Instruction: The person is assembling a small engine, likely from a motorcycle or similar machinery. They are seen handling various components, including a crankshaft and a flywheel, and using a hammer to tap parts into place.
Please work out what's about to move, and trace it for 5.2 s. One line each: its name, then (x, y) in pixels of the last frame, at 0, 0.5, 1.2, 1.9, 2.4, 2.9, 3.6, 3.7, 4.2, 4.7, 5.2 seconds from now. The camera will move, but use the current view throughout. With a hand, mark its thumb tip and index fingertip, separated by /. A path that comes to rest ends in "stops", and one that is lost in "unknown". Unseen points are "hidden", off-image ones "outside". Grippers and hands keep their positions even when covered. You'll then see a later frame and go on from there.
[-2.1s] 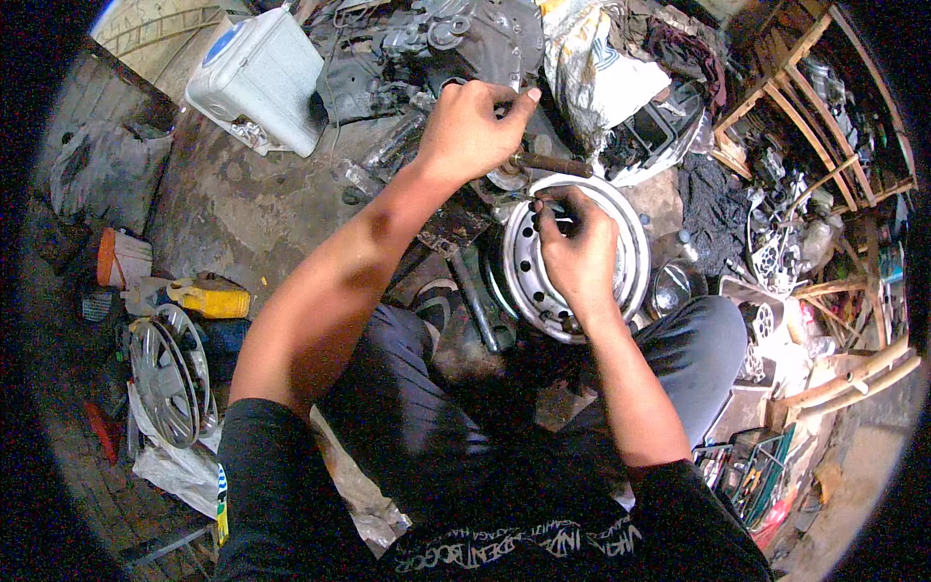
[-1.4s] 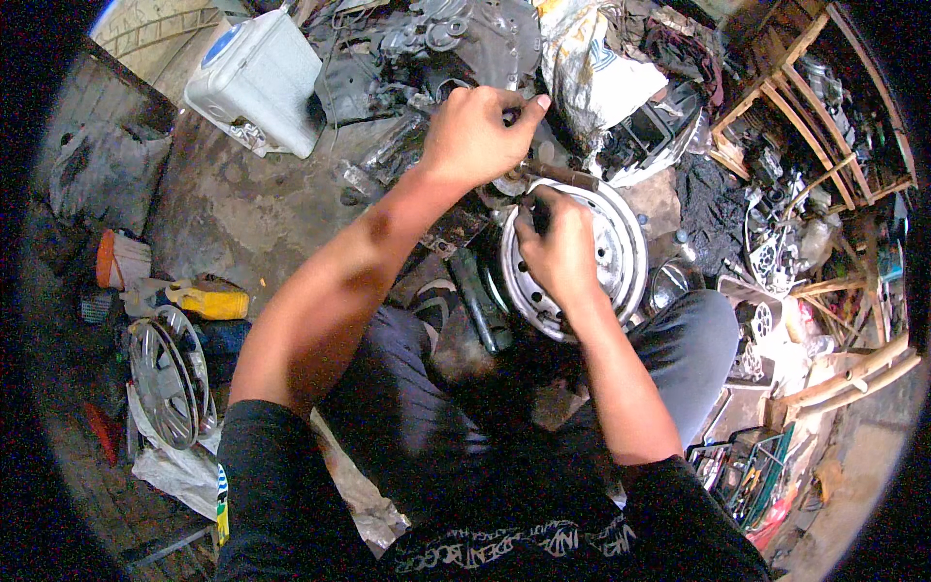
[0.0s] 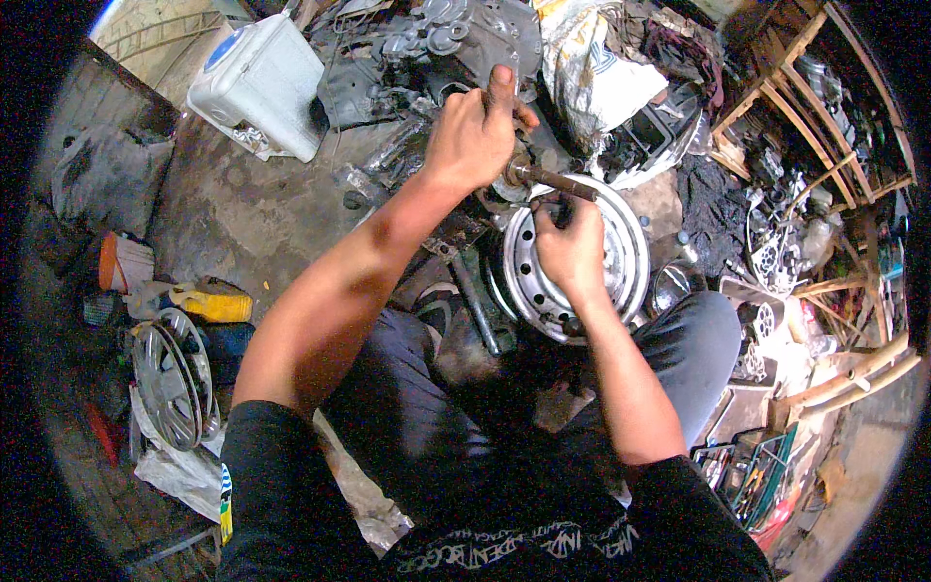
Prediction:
metal engine housing with shaft: (509, 185) (510, 182) (499, 173) (488, 165) (478, 164) (476, 165) (476, 165) (474, 164) (477, 165) (496, 179) (504, 188)
small thin metal tool: (537, 202) (531, 208) (531, 209) (522, 215) (540, 191) (538, 188) (535, 190) (532, 189) (557, 176) (582, 172) (557, 195)
left hand: (507, 66)/(530, 126) (500, 65)/(527, 125) (482, 59)/(510, 120) (466, 58)/(496, 115) (454, 64)/(483, 115) (459, 64)/(483, 115) (461, 67)/(477, 116) (463, 68)/(476, 116) (492, 114)/(479, 119) (530, 163)/(510, 134) (514, 148)/(483, 153)
right hand: (541, 210)/(546, 196) (524, 214)/(534, 209) (533, 217)/(536, 216) (520, 227)/(523, 222) (546, 199)/(547, 199) (542, 196)/(541, 193) (541, 200)/(539, 192) (541, 200)/(541, 193) (558, 179)/(563, 174) (594, 180)/(596, 150) (563, 208)/(565, 197)

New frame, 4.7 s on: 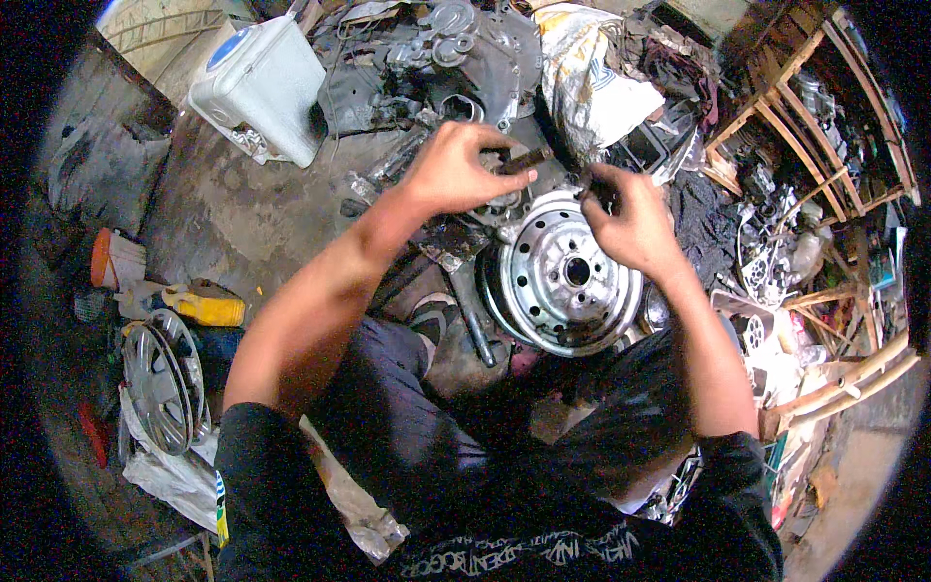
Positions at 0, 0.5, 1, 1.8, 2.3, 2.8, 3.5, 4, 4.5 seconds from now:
small thin metal tool: (580, 189) (554, 210) (546, 198) hidden hidden (563, 196) (536, 188) (526, 182) (524, 183)
left hand: (530, 179)/(511, 149) (515, 163)/(484, 168) (516, 163)/(490, 160) (518, 164)/(493, 153) (517, 166)/(495, 146) (522, 177)/(495, 149) (484, 220)/(513, 144) (488, 219)/(505, 142) (486, 219)/(505, 149)
right hand: (592, 197)/(594, 168) (561, 223)/(563, 212) (556, 213)/(560, 203) (546, 224)/(553, 219) (548, 228)/(552, 218) (568, 214)/(575, 206) (550, 200)/(551, 185) (532, 194)/(537, 176) (531, 205)/(538, 191)

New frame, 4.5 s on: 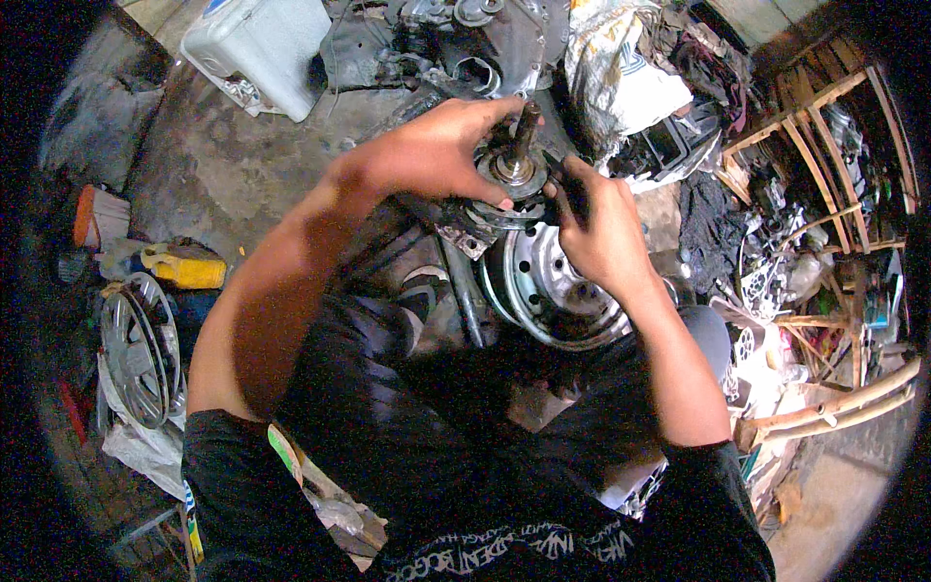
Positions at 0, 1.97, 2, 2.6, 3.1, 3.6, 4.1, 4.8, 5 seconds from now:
small thin metal tool: (551, 164) (558, 182) (560, 181) (580, 176) (579, 191) (555, 206) (536, 205) stops
left hand: (505, 201)/(537, 123) (520, 170)/(526, 113) (520, 171)/(522, 113) (512, 165)/(527, 119) (522, 168)/(536, 110) (512, 172)/(531, 120) stops
right hand: (557, 191)/(566, 176) (570, 199)/(573, 191) (572, 201)/(573, 190) (597, 178)/(599, 173) (598, 202)/(597, 190) (570, 222)/(569, 208) (549, 216)/(548, 207) stops

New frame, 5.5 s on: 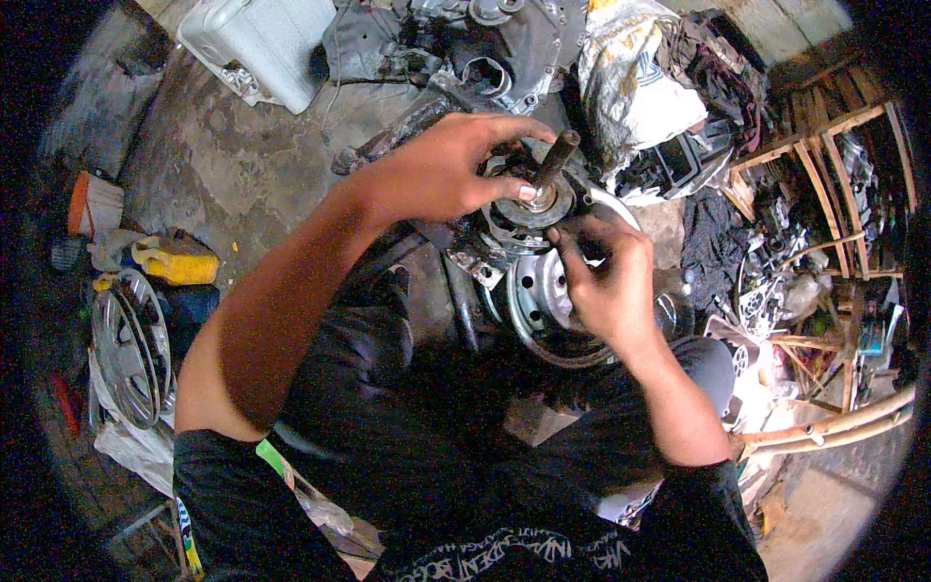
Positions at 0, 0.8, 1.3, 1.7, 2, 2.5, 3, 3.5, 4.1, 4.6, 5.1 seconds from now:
clear plastic bottle: hidden hidden hidden hidden hidden (667, 284) (664, 273) (763, 224) (757, 212) (760, 208) (747, 215)
small thin metal tool: (551, 228) (552, 227) (593, 216) hidden hidden hidden hidden hidden hidden hidden hidden
blue bottle cap: hidden hidden hidden hidden hidden (685, 273) (671, 268) (775, 195) hidden hidden hidden
left hand: (526, 196)/(546, 139) (519, 194)/(543, 138) (530, 200)/(544, 140) (526, 192)/(547, 85) (553, 248)/(610, 166) (587, 317)/(648, 291) (542, 271)/(537, 127) (425, 135)/(408, 61) (503, 250)/(529, 116) (500, 240)/(536, 107) (483, 252)/(530, 113)
right hand: (561, 237)/(564, 232) (559, 242)/(560, 233) (606, 225)/(611, 227) (599, 264)/(597, 253) (574, 318)/(582, 302) (628, 314)/(643, 302) (642, 270)/(677, 276) (738, 220)/(768, 208) (683, 206)/(664, 174) (691, 194)/(671, 171) (694, 203)/(662, 168)

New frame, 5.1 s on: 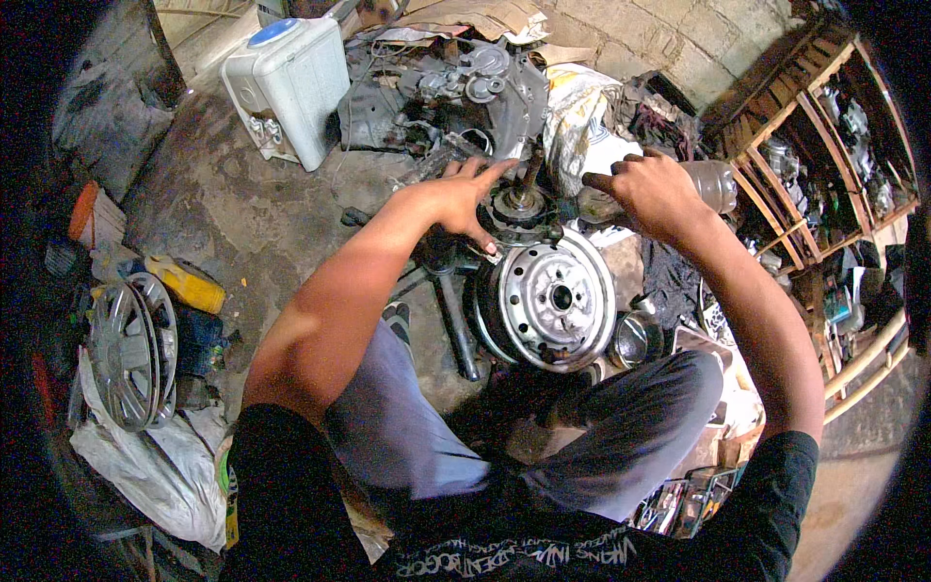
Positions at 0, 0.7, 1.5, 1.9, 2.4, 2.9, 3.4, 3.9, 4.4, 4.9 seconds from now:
clear plastic bottle: (660, 195) (635, 217) (616, 263) (639, 258) (656, 246) (652, 196) (630, 188) (595, 133) (654, 140) (654, 129)
blue bottle cap: hidden hidden (570, 243) (588, 234) (589, 214) (568, 194) (558, 167) (536, 125) (538, 124) hidden
left hand: (484, 255)/(512, 158) (481, 243)/(502, 151) (491, 244)/(517, 160) (487, 241)/(504, 159) (495, 234)/(505, 157) (501, 230)/(529, 169) (548, 202)/(548, 126) (553, 144)/(545, 115) (555, 130)/(552, 123) (504, 114)/(506, 125)
right hand: (625, 198)/(600, 181) (628, 239)/(634, 199) (594, 279)/(598, 245) (612, 261)/(617, 244) (612, 239)/(610, 205) (607, 198)/(584, 183) (596, 197)/(595, 150) (643, 145)/(667, 145) (636, 133)/(636, 134) (620, 136)/(628, 128)

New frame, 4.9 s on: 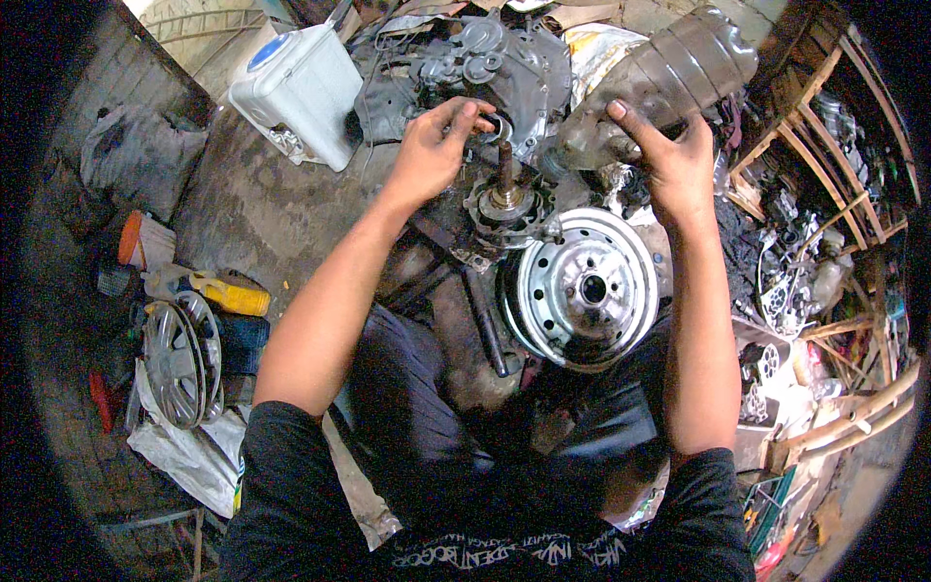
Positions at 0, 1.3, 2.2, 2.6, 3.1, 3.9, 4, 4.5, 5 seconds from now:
clear plastic bottle: (658, 90) (608, 77) (570, 78) (566, 82) (571, 83) (611, 115) (603, 115) (591, 114) (612, 114)
left hand: (472, 101)/(489, 110) (469, 169)/(479, 167) (478, 179)/(480, 183) (475, 180)/(474, 187) (479, 179)/(473, 189) (479, 205)/(461, 212) (481, 204)/(462, 212) (480, 201)/(458, 212) (480, 192)/(464, 206)
right hand: (610, 106)/(627, 92) (578, 80)/(595, 76) (545, 83)/(561, 78) (543, 87)/(558, 84) (551, 85)/(563, 82) (572, 147)/(594, 122) (563, 151)/(583, 125) (549, 154)/(571, 125) (569, 151)/(593, 124)

